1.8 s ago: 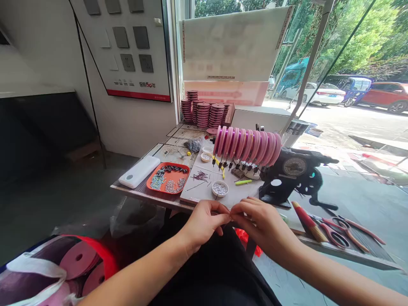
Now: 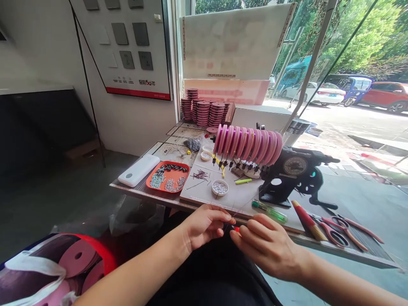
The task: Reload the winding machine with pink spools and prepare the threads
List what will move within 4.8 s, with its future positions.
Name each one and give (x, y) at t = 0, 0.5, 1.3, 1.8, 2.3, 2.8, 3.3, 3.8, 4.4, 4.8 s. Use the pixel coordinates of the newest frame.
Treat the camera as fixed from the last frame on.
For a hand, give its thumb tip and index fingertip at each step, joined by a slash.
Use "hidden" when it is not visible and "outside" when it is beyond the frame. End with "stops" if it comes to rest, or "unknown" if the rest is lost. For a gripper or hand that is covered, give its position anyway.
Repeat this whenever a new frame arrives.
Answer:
thin line with small end fitting: (232, 226) (237, 224) (247, 232) (249, 235) (260, 244) (254, 240) (253, 234) (227, 208) (252, 230) (258, 236)
left hand: (232, 220)/(232, 218) (242, 224)/(238, 223) (249, 234)/(247, 233) (250, 237)/(245, 238) (260, 245)/(257, 245) (253, 237)/(252, 245) (249, 231)/(249, 239) (233, 223)/(240, 223) (248, 232)/(246, 228) (263, 240)/(258, 239)
right hand: (241, 237)/(232, 236) (234, 234)/(234, 238) (243, 234)/(246, 237) (253, 254)/(261, 266) (263, 255)/(264, 254) (264, 265)/(273, 287) (263, 261)/(264, 279) (218, 202)/(219, 203) (256, 250)/(246, 245) (256, 246)/(257, 255)

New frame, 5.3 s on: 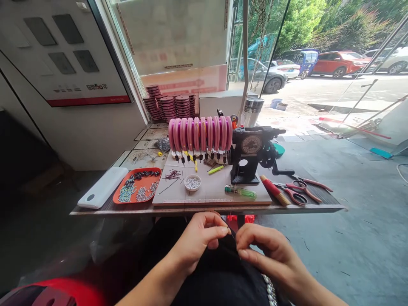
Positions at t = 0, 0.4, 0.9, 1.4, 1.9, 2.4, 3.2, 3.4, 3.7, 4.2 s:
thin line with small end fitting: (231, 231) (236, 234) (244, 236) (245, 233) (240, 230) (236, 228) (235, 230) (239, 232) (230, 226) (231, 230)
left hand: (232, 231)/(229, 235) (231, 236)/(231, 233) (241, 234)/(237, 234) (246, 233)/(242, 235) (242, 230)/(240, 239) (239, 229)/(239, 238) (237, 230)/(235, 236) (239, 231)/(238, 237) (231, 229)/(228, 232) (230, 230)/(226, 232)
right hand: (239, 252)/(245, 261) (239, 236)/(246, 243) (247, 245)/(250, 246) (252, 255)/(253, 257) (246, 231)/(242, 229) (236, 228)/(240, 230) (237, 240)/(237, 249) (241, 246)/(246, 254) (267, 224)/(260, 225) (247, 247)/(236, 251)

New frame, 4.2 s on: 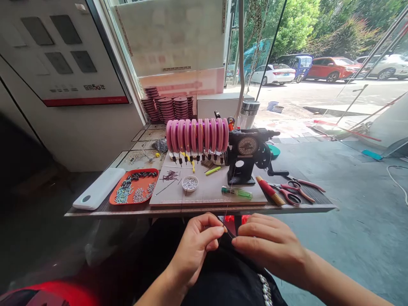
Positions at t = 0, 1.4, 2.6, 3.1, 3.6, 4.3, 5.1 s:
long metal needle: (165, 187) (165, 187) (165, 187) (165, 187) (165, 187) (165, 187) (167, 204)
thin line with small end fitting: (226, 230) (224, 226) (219, 228) (223, 225) (227, 220) (222, 221) (159, 209)
left hand: (226, 230)/(222, 232) (226, 228)/(226, 235) (227, 236)/(223, 233) (227, 230)/(221, 229) (226, 225)/(229, 228) (226, 219)/(223, 228) (168, 197)/(166, 204)
right hand: (242, 247)/(231, 251) (228, 224)/(231, 233) (219, 228)/(223, 235) (223, 238)/(224, 246) (241, 193)/(242, 207) (241, 198)/(242, 211) (159, 226)/(157, 229)

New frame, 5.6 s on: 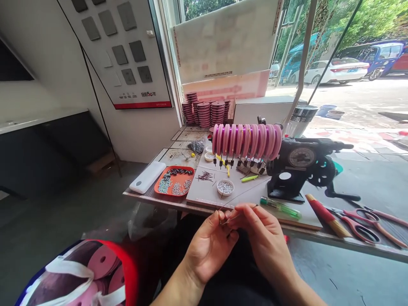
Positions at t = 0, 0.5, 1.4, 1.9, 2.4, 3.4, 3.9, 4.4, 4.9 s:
pink-handled pliers: (377, 221) (377, 221) (377, 221) (371, 211) (336, 246) (245, 249) (286, 249) (352, 203) (374, 217)
slim red and yellow thread spool: (326, 216) (326, 216) (326, 216) (326, 216) (326, 216) (326, 216) (326, 216) (326, 216) (260, 218)
thin line with small end fitting: (225, 219) (224, 220) (247, 224) (225, 246) (226, 250) (223, 253) (223, 251) (231, 247) (225, 258)
right hand: (243, 209)/(235, 209) (230, 229)/(221, 226) (271, 216)/(277, 212) (358, 216)/(377, 217) (308, 263)/(296, 238) (250, 258)/(251, 267) (303, 257)/(297, 253) (350, 203)/(346, 203) (283, 229)/(265, 210)

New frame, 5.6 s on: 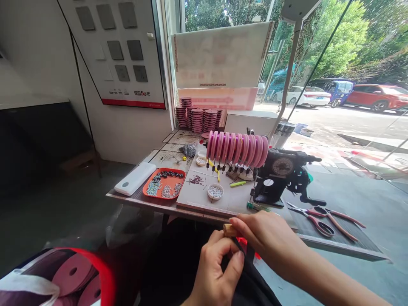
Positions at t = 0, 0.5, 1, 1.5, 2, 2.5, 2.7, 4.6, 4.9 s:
pink-handled scissors: (315, 218) (315, 218) (315, 218) (315, 218) (320, 222) (264, 246) (240, 256) hidden (329, 223)
slim red and yellow thread spool: (233, 229) (230, 210) (226, 222) (307, 216) (303, 221) stops
long metal needle: hidden hidden hidden hidden (212, 254) (212, 262) (207, 256) (212, 256) (216, 262)
thin line with small end fitting: (233, 241) (231, 239) (230, 237) (228, 235) (207, 245) (211, 253) (212, 249) (216, 244) (217, 244)
left hand: (241, 249)/(242, 266) (245, 251)/(239, 267) (240, 250)/(238, 263) (221, 234)/(222, 247) (212, 241)/(212, 231) (212, 245)/(212, 251) (211, 246)/(211, 252) (216, 249)/(218, 249) (218, 255)/(220, 252)
right hand: (230, 216)/(242, 240) (230, 197)/(238, 212) (225, 210)/(234, 225) (302, 220)/(298, 212) (323, 218)/(320, 218) unknown

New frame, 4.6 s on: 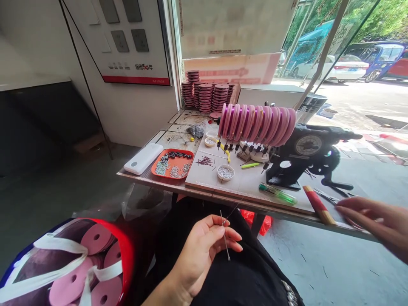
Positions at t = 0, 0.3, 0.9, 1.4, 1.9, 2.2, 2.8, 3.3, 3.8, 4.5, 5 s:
long metal needle: (225, 235) (231, 243) (208, 187) (206, 170) (206, 170) (206, 170) stops
thin line with small end fitting: (224, 222) (226, 223) (232, 213) (233, 210) (232, 212) (231, 212) (232, 218) (232, 225) (233, 227) (272, 186) (268, 204)
left hand: (224, 227)/(226, 227) (227, 232)/(229, 230) (198, 194)/(200, 193) (199, 173)/(200, 175) (199, 173)/(200, 175) (199, 173)/(200, 174) (205, 182)/(207, 180) (232, 224)/(232, 233) (233, 227)/(236, 236) (234, 211)/(228, 221) (267, 201)/(264, 190)

